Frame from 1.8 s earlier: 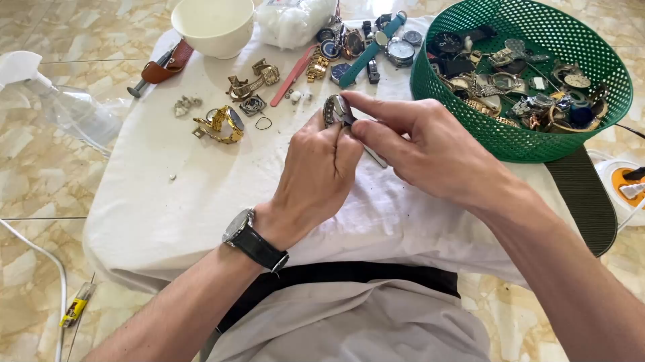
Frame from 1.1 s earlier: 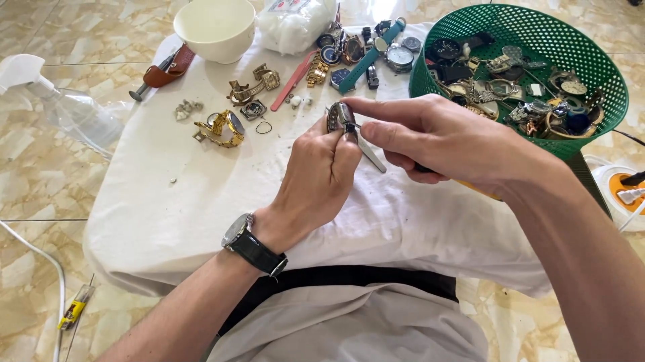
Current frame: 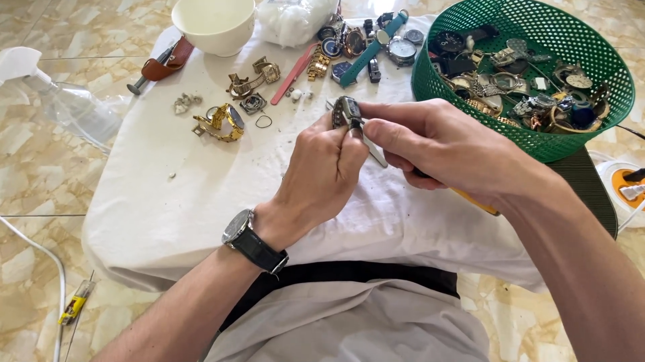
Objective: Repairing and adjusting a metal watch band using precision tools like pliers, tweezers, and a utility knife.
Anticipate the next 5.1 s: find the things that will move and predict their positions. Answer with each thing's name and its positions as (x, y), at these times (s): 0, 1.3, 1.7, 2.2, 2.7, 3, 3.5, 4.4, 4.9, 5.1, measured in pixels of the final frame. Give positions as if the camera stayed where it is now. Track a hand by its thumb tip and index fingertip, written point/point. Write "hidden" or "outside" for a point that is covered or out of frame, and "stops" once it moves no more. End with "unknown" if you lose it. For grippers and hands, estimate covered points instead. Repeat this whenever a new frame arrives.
silver metal-band watch: (346, 112) (348, 118) (337, 107) (333, 104) (330, 102) (327, 100) (328, 103) (333, 103) (339, 107) (338, 108)
yellow utility knife: (428, 176) (358, 130) (346, 118) (347, 114) (387, 132) (407, 149) (410, 140) (390, 126) (403, 129) (404, 131)
left hand: (360, 139)/(354, 165) (359, 147)/(352, 169) (352, 134)/(347, 157) (348, 131)/(348, 150) (345, 126)/(348, 145) (338, 121)/(336, 148) (340, 123)/(329, 158) (337, 129)/(340, 160) (337, 140)/(342, 168) (345, 140)/(342, 166)
right hand: (371, 131)/(342, 118) (372, 138)/(355, 115) (358, 129)/(370, 123) (354, 124)/(376, 127) (360, 125)/(375, 122) (372, 148)/(371, 133) (375, 153)/(384, 125) (361, 125)/(347, 112) (368, 127)/(359, 130) (365, 131)/(372, 138)

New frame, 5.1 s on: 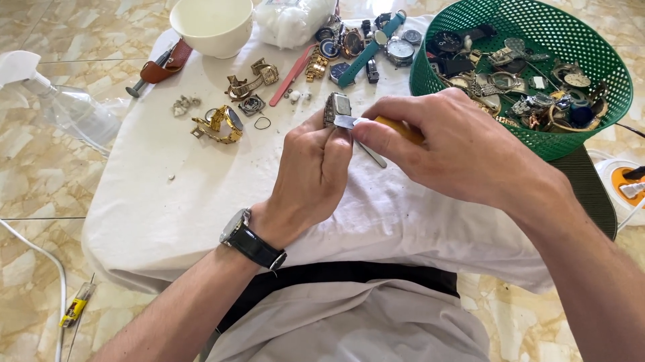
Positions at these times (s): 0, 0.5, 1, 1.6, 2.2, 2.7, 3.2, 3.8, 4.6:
silver metal-band watch: (338, 108) (337, 110) (329, 103) (327, 97) (330, 99) (335, 105) (338, 105) (341, 112) (337, 107)
yellow utility knife: (403, 131) (401, 135) (388, 127) (383, 126) (386, 124) (395, 136) (386, 126) (400, 108) (386, 127)
left hand: (344, 140)/(341, 166) (348, 142)/(347, 161) (340, 133)/(345, 153) (336, 127)/(345, 141) (336, 128)/(337, 154) (345, 141)/(336, 164) (349, 140)/(349, 155) (351, 142)/(344, 169) (348, 137)/(344, 157)
right hand: (364, 131)/(371, 138) (360, 134)/(364, 153) (350, 124)/(364, 128) (347, 119)/(362, 124) (353, 121)/(369, 138) (358, 158)/(398, 158) (369, 131)/(386, 146) (391, 114)/(408, 127) (375, 134)/(392, 148)

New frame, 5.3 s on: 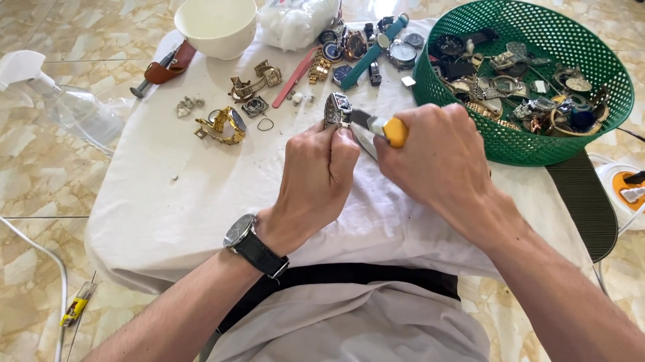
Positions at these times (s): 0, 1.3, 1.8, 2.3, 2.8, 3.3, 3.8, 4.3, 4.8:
silver metal-band watch: (338, 109) (346, 99) (346, 130) (332, 129) (325, 139) (326, 136) (328, 137) (334, 137) (337, 133)
yellow utility knife: (396, 132) (443, 133) stops
metal tweezers: (363, 142) (363, 142) (363, 142) (363, 142) (363, 142) (339, 127) (377, 92) (365, 127) (358, 127)
left hand: (346, 137)/(346, 158) (368, 138)/(368, 113) (327, 147)/(322, 132) (308, 145)/(308, 129) (301, 147)/(298, 132) (322, 149)/(314, 121) (325, 145)/(319, 135) (333, 147)/(327, 136) (333, 141)/(333, 126)
right hand: (381, 137)/(397, 147) (368, 117)/(360, 102) (373, 137)/(366, 123) (364, 130)/(364, 112) (374, 148)/(360, 108) (356, 140)/(344, 127) (372, 121)/(375, 94) (379, 128)/(371, 108) (376, 128)/(364, 119)

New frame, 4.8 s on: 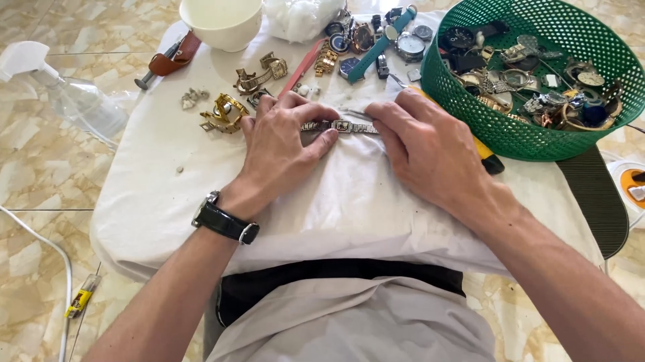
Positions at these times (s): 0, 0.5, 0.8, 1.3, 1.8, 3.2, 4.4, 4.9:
silver metal-band watch: (342, 126) (334, 121) (335, 122) (328, 123) (331, 133) (330, 128) stops
metal tweezers: (367, 117) (370, 123) (378, 108) (369, 123) (378, 137) (368, 133) stops
left hand: (338, 134)/(337, 119) (324, 129)/(327, 115) (326, 131)/(326, 109) (316, 127)/(326, 112) (312, 123)/(327, 123) (324, 137)/(329, 125) (325, 131)/(335, 123) (318, 130)/(334, 122)
right hand: (381, 120)/(370, 111) (378, 129)/(374, 118) (383, 117)/(386, 103) (373, 132)/(371, 115) (387, 146)/(381, 135) (376, 134)/(374, 128) stops

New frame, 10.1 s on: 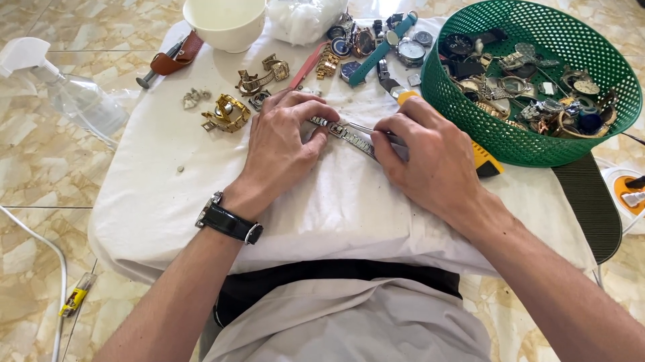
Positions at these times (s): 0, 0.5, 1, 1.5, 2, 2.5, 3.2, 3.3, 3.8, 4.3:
left hand: (323, 134)/(337, 126) (325, 132)/(334, 123) (325, 135)/(334, 123) (325, 135)/(334, 123) (327, 134)/(336, 121) (327, 135)/(337, 123) (254, 135)/(261, 119) (226, 143)/(229, 130) (183, 177)/(180, 160) (306, 141)/(312, 122)

